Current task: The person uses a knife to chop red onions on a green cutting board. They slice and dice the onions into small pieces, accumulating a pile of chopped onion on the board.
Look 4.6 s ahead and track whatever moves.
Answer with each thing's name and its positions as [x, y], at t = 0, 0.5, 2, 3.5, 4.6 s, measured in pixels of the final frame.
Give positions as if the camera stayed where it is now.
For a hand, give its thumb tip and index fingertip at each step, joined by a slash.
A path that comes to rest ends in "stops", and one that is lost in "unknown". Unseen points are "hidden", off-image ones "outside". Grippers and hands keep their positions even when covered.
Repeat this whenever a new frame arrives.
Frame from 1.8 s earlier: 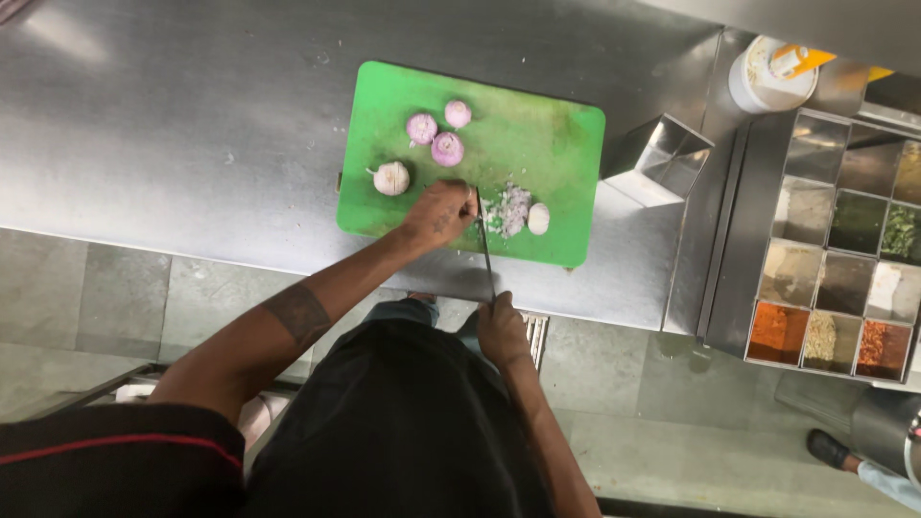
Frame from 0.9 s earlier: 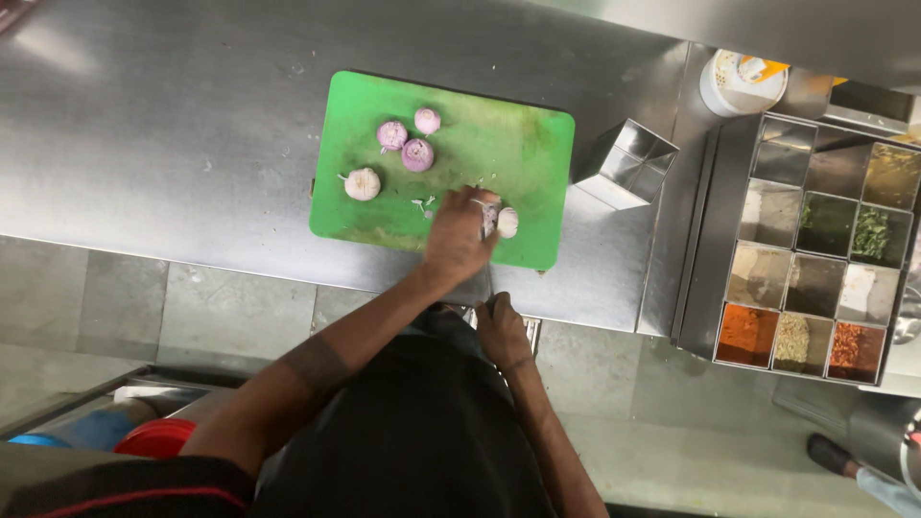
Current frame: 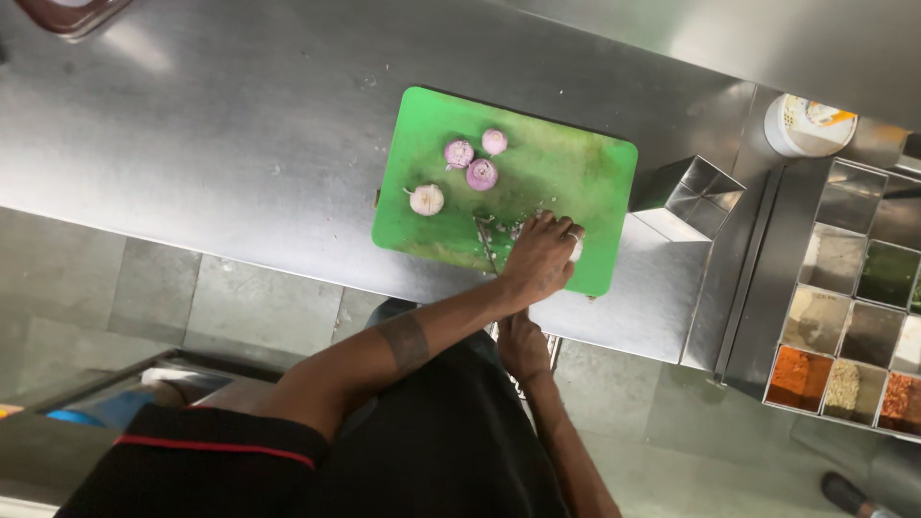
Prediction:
kitchen knife: [494, 268] [493, 290] [531, 258] [518, 274] [519, 271]
pale peeled onion half: [574, 246] [494, 219] [516, 239] [517, 231] [514, 231]
left hand: [562, 260]/[574, 234] [506, 236]/[496, 203] [509, 252]/[512, 244] [511, 246]/[517, 232] [508, 244]/[512, 231]
right hand: [504, 321]/[509, 307] [496, 321]/[504, 321] [522, 305]/[531, 308] [509, 312]/[520, 315] [507, 316]/[514, 321]

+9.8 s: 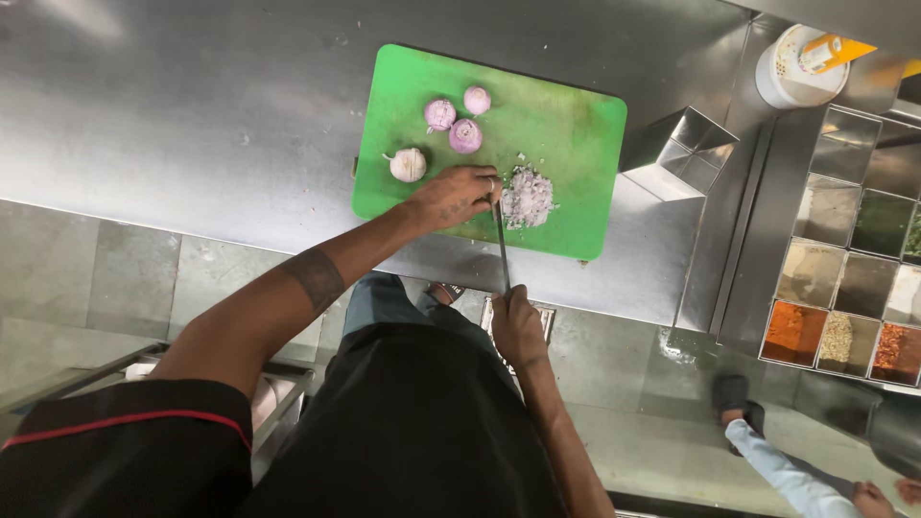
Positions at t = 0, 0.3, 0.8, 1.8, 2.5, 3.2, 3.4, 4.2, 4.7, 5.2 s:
kitchen knife: [502, 249] [503, 249] [506, 252] [538, 248] [532, 249] [531, 248] [526, 246] [508, 246] [506, 243] [502, 241]
left hand: [488, 210]/[489, 200] [489, 213]/[499, 202] [491, 215]/[507, 195] [492, 190]/[515, 191] [492, 206]/[500, 202] [491, 219]/[497, 206] [495, 217]/[497, 206] [492, 213]/[493, 208] stops
right hand: [495, 295]/[508, 300] [501, 294]/[514, 301] [504, 299]/[516, 306] [520, 297]/[529, 304] [516, 299]/[524, 307] [517, 297]/[525, 306] [514, 295]/[523, 302] [498, 290]/[511, 294] stops

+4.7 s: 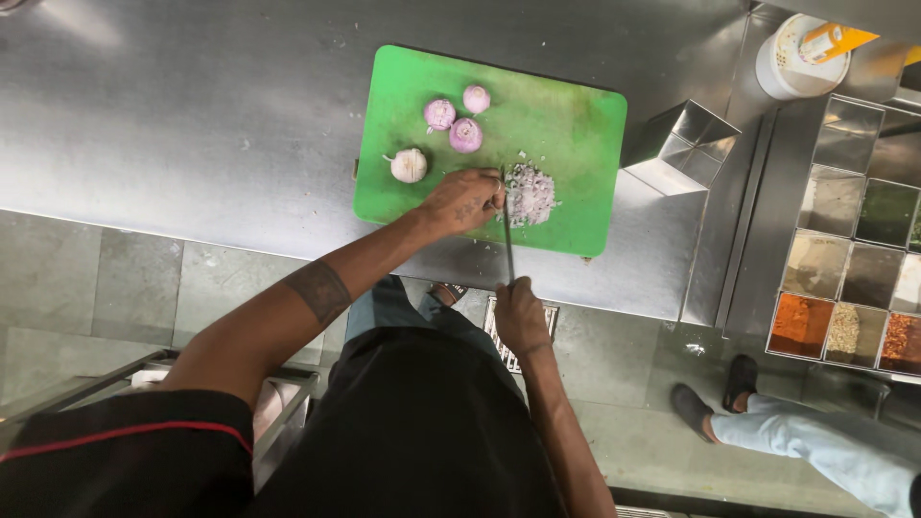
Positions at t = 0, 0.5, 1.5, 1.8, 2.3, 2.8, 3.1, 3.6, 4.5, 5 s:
kitchen knife: [508, 242] [504, 239] [501, 240] [498, 242] [494, 241] [507, 236] [478, 247] [532, 211] [510, 222] [519, 226]
pale peeled onion with root: [409, 165] [409, 165] [409, 165] [409, 165] [409, 165] [409, 165] [409, 165] [409, 165] [409, 165] [433, 178]
left hand: [489, 210]/[494, 204] [489, 210]/[491, 207] [485, 211]/[483, 207] [480, 206]/[483, 207] [477, 207]/[478, 207] [481, 199]/[489, 195] [451, 188]/[466, 175] [485, 239]/[490, 196] [452, 203]/[426, 164] [431, 198]/[427, 161]
right hand: [498, 287]/[510, 290] [500, 287]/[512, 289] [490, 287]/[504, 291] [491, 290]/[505, 293] [486, 289]/[501, 292] [490, 289]/[495, 287] [486, 292]/[496, 294] [517, 262]/[528, 270] [502, 268]/[509, 278] [512, 274]/[520, 285]

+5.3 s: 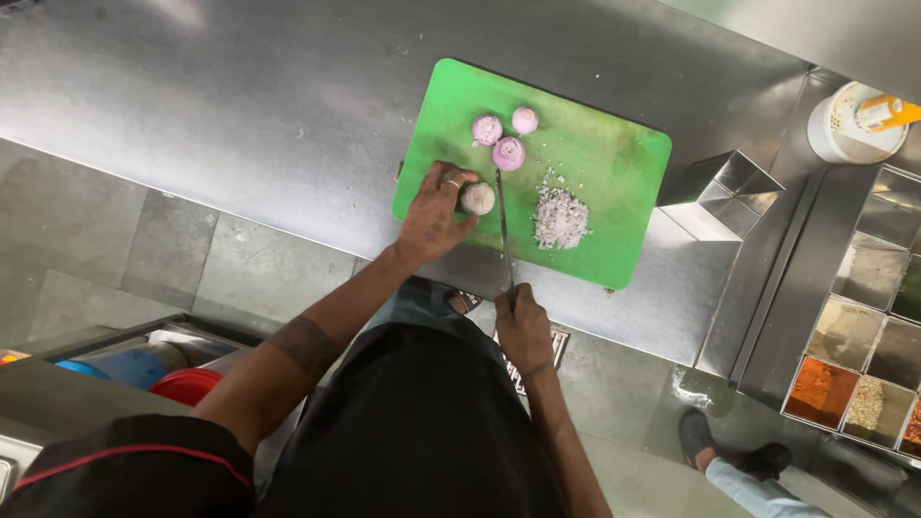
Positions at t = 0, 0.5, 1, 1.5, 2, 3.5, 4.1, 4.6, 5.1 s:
kitchen knife: [505, 245] [492, 243] [493, 248] [490, 245] [531, 252] [516, 248] [514, 244] stops
pale peeled onion with root: [478, 199] [480, 201] [482, 201] [483, 201] [490, 206] [514, 222] stops
pale peeled onion half: hidden hidden hidden [493, 201] [540, 202] stops
left hand: [472, 217]/[471, 179] [473, 215]/[475, 192] [477, 217]/[477, 194] [479, 216]/[480, 192] [491, 223]/[500, 194] [511, 236]/[518, 221] [511, 236]/[517, 217] [506, 233]/[513, 216] [506, 234]/[509, 215]
right hand: [501, 292]/[511, 300] [482, 292]/[496, 302] [481, 298]/[495, 306] [474, 293]/[485, 293] [519, 291]/[530, 298] [497, 303]/[509, 295] [497, 297]/[510, 292] [486, 292]/[505, 283] [501, 275]/[532, 273]

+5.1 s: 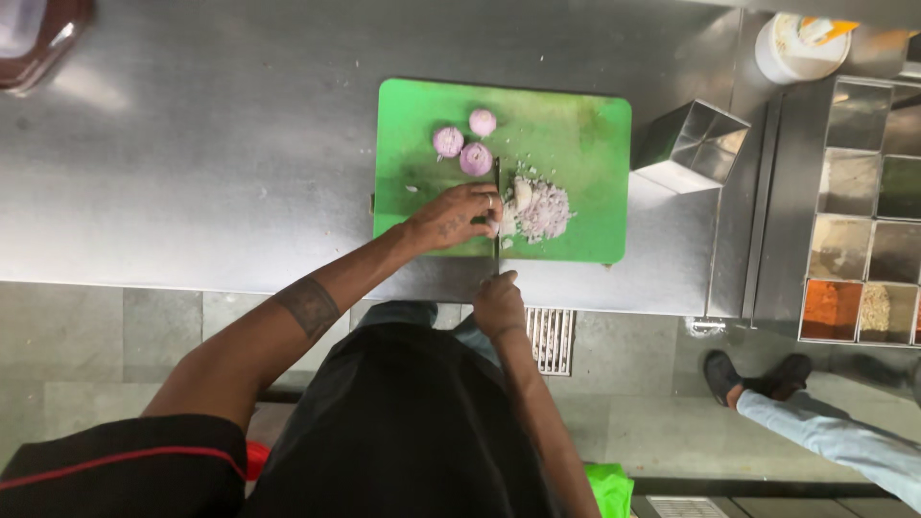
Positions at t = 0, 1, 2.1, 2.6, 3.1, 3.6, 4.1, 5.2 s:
kitchen knife: [498, 235] [496, 234] [500, 237] [505, 231] [504, 233] [498, 235] [495, 238] [516, 228]
right hand: [497, 273]/[526, 263] [488, 277]/[516, 274] [486, 295]/[501, 296] [488, 277]/[497, 283] [498, 281]/[512, 290] [485, 283]/[502, 277] [480, 273]/[501, 273] [498, 276]/[506, 284]

